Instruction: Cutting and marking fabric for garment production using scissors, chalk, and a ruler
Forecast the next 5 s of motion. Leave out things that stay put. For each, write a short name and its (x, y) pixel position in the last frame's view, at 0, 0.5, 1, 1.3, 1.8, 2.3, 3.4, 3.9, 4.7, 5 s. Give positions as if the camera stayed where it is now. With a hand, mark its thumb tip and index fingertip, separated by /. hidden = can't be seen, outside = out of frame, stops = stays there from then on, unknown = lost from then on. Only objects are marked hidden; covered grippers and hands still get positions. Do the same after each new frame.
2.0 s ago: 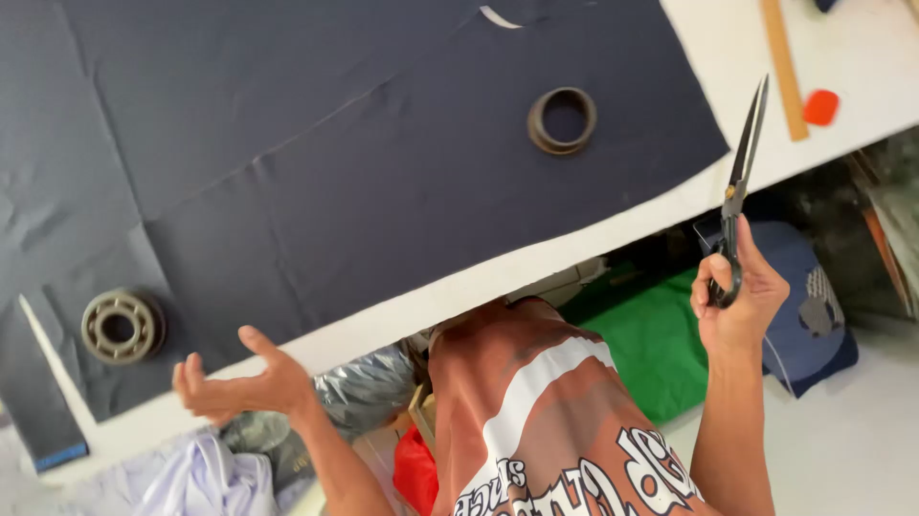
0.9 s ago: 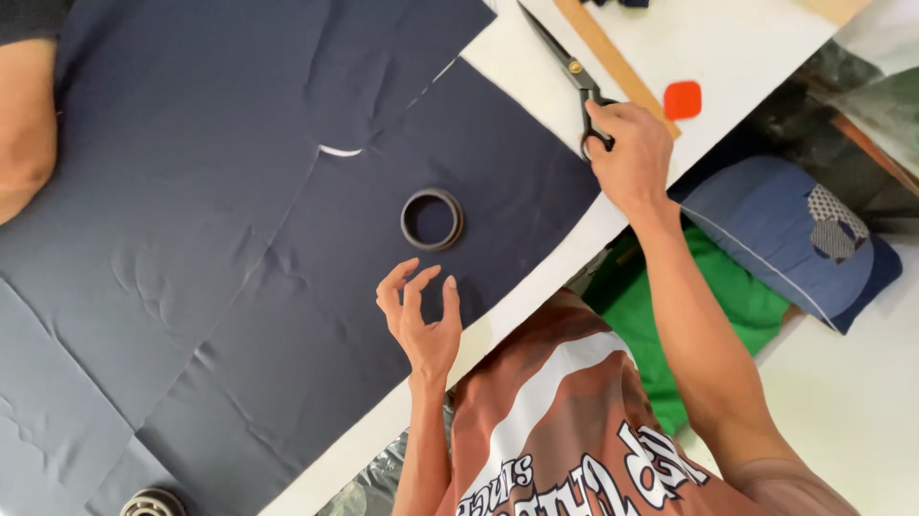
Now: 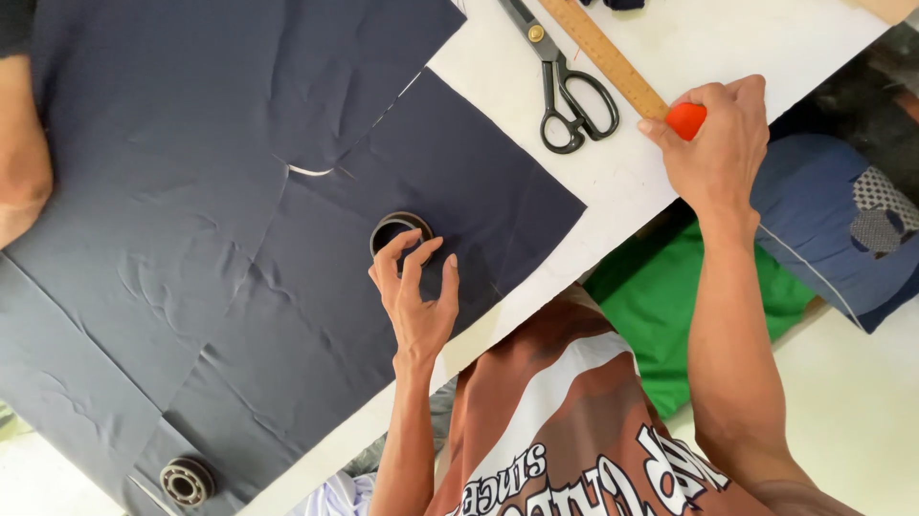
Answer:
wooden ruler: (600, 50) (641, 160) (472, 268) (511, 272) (531, 260) (475, 254) (501, 237) stops
orange tailor's chalk: (686, 119) (704, 266) (498, 382) (517, 375) (526, 351) (480, 358) (523, 355) (520, 367) (550, 291) (549, 290)
left hand: (450, 257)/(441, 243) (426, 266)/(430, 265) (484, 280)/(468, 227) (507, 271)/(505, 231) (523, 252)/(534, 216) (469, 279)/(475, 237) (495, 259)/(509, 219) (500, 256)/(511, 209) stops
right hand: (640, 125)/(680, 110) (678, 233)/(683, 250) (475, 365)/(478, 352) (499, 353)/(503, 340) (507, 325)/(518, 306) (457, 340)/(464, 323) (519, 356)/(540, 339) (509, 365)/(520, 382) (553, 290)/(562, 279) (552, 288)/(559, 276)

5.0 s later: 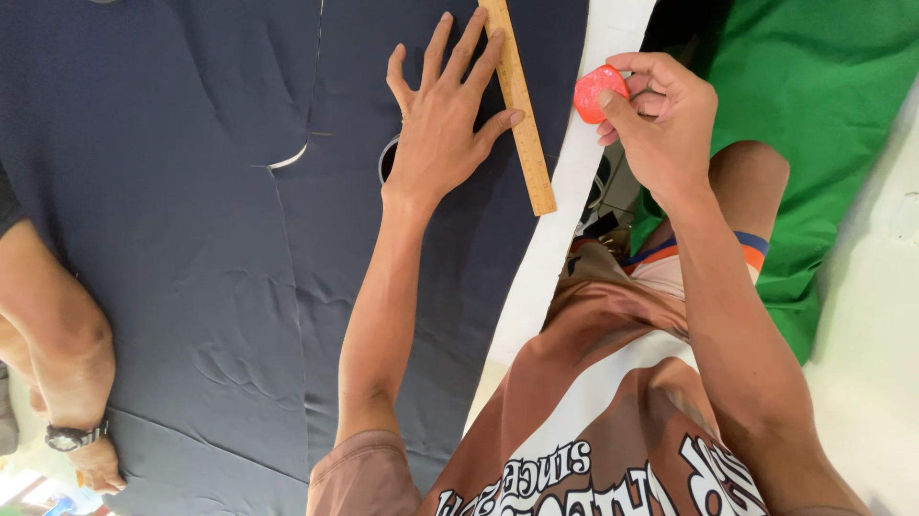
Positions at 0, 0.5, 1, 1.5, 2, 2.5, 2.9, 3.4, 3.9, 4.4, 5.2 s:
orange tailor's chalk: (600, 95) (606, 89) (599, 95) (600, 98) (602, 95) (595, 103) (582, 121) (574, 138) (575, 140) (576, 140) (573, 127)
left hand: (525, 105)/(499, 34) (524, 104)/(498, 33) (525, 104)/(499, 33) (524, 104)/(499, 35) (524, 102)/(499, 33) (528, 110)/(498, 34) (543, 137)/(501, 31) (545, 136)/(500, 29) (545, 135)/(499, 30) (546, 134)/(500, 29) (538, 139)/(497, 32)
right hand: (603, 94)/(603, 73) (611, 89)/(614, 67) (602, 93)/(601, 74) (608, 98)/(606, 74) (609, 95)/(607, 71) (594, 100)/(594, 80) (580, 118)/(577, 96) (574, 144)/(571, 111) (578, 145)/(575, 124) (578, 149)/(567, 128) (572, 135)/(568, 136)

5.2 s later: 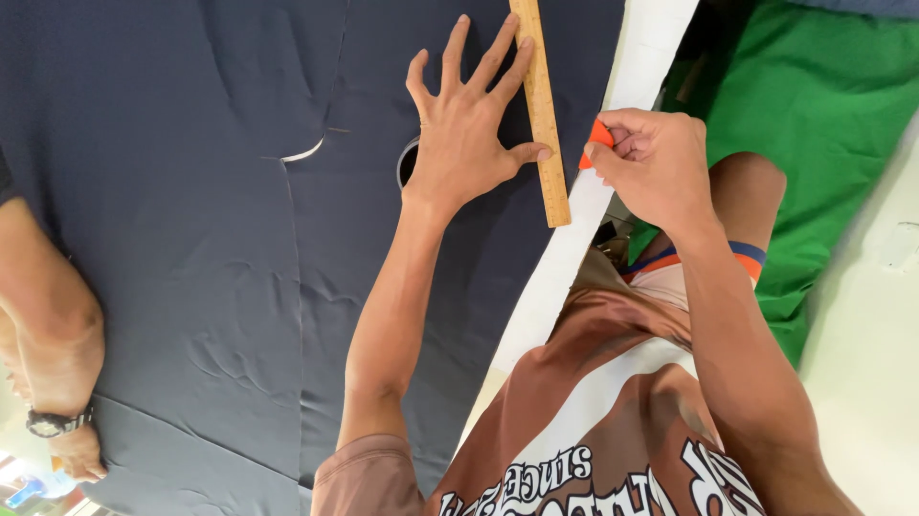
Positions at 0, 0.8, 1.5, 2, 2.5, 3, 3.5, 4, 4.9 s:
wooden ruler: (538, 95) (540, 97) (544, 101) (547, 102) (548, 106) (545, 106) (542, 101) (538, 89) (536, 72)
orange tailor's chalk: (596, 142) (599, 143) (603, 65) (603, 68) (602, 72) (602, 75) (640, 198) (623, 188) (635, 209)
left hand: (558, 151)/(527, 42) (566, 149)/(530, 39) (562, 151)/(532, 40) (563, 153)/(532, 40) (567, 148)/(533, 40) (562, 148)/(531, 40) (557, 149)/(528, 44) (550, 153)/(529, 60) (458, 222)/(392, 179)
right hand: (594, 150)/(590, 151) (596, 151)/(590, 143) (593, 81)/(576, 69) outside/(600, 3) (579, 11)/(588, 16) (586, 90)/(576, 73) (647, 204)/(641, 171) (566, 180)/(615, 188) (575, 204)/(619, 208)

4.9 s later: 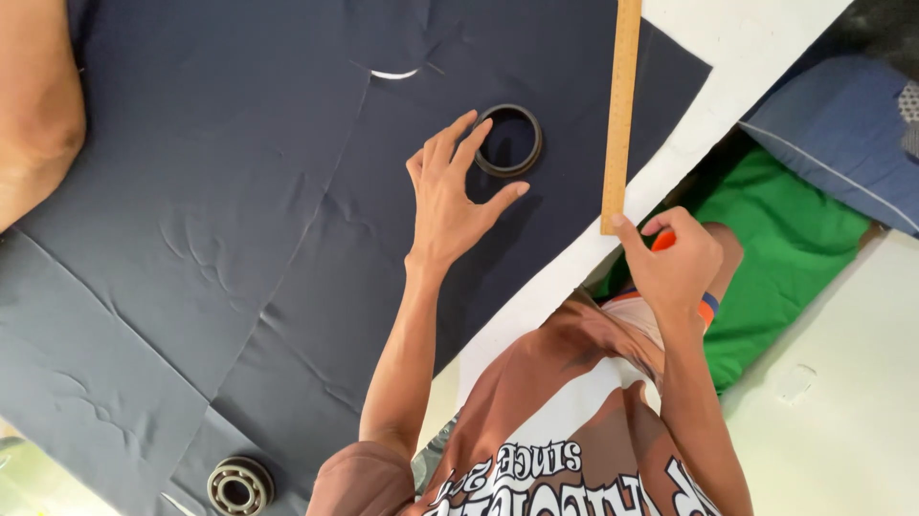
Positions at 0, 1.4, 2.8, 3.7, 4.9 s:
wooden ruler: (622, 103) (620, 167) (519, 161) (571, 162) (572, 168)
orange tailor's chalk: (663, 241) (597, 115) (660, 272) (730, 221) (736, 55)
dark hollow metal ring weight: (507, 140) (463, 200) (459, 209) stops
left hand: (527, 186)/(491, 124) (483, 223)/(462, 164) (528, 167)/(478, 117) (635, 215)/(604, 175) (651, 212)/(594, 176)
right hand: (614, 220)/(649, 237) (571, 122)/(565, 91) (618, 253)/(621, 240) (721, 218)/(711, 193) (742, 44)/(724, 32)

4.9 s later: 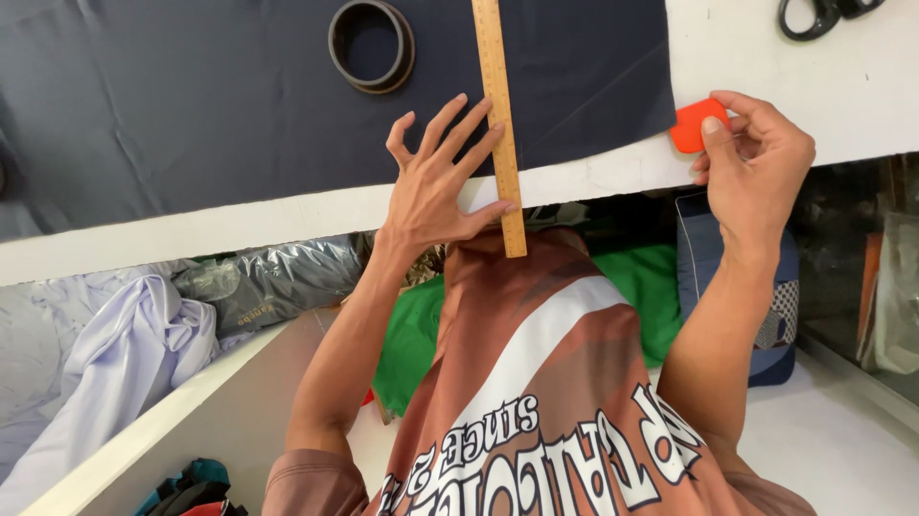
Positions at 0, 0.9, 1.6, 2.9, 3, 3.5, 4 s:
wooden ruler: (498, 107) (502, 117) stops
orange tailor's chalk: (699, 126) (621, 153) (554, 170) (543, 166) (541, 166) (536, 173) (610, 232)
right hand: (711, 120)/(709, 96) (627, 145)/(636, 155) (564, 158)/(561, 168) (564, 157)/(551, 169) (562, 160)/(557, 175) (557, 166)/(546, 176) (622, 218)/(599, 227)

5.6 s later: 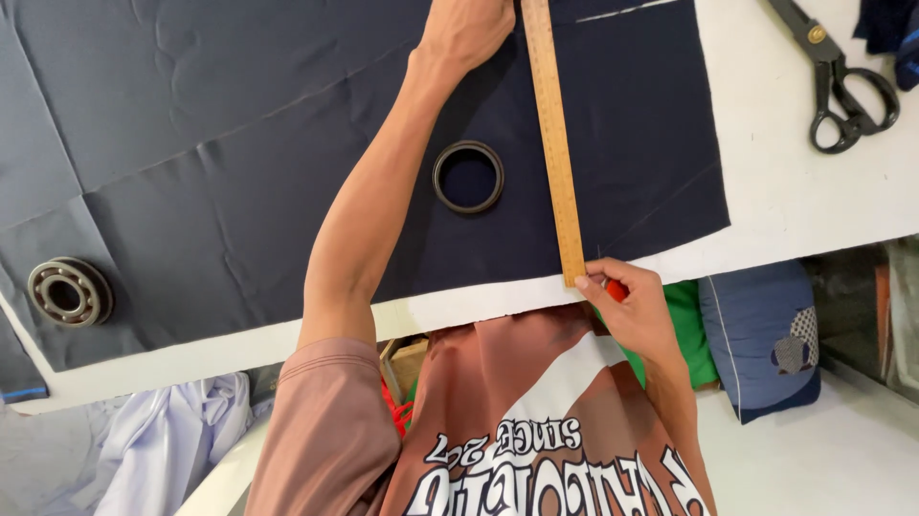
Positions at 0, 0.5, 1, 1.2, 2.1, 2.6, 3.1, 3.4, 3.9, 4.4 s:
wooden ruler: (553, 133) (532, 136) (533, 128) (533, 127) (534, 119) stops
orange tailor's chalk: (616, 291) (599, 275) (609, 272) (652, 241) (729, 95) (739, 92) (734, 97) (735, 100) (736, 111) (736, 115)
right hand: (580, 277)/(575, 276) (563, 262)/(561, 263) (571, 253)/(580, 261) (630, 228)/(627, 212) (739, 92)/(737, 84) (748, 81)/(742, 82) (744, 90)/(737, 86) (744, 87)/(739, 85) (748, 101)/(743, 98) (746, 103)/(738, 103)

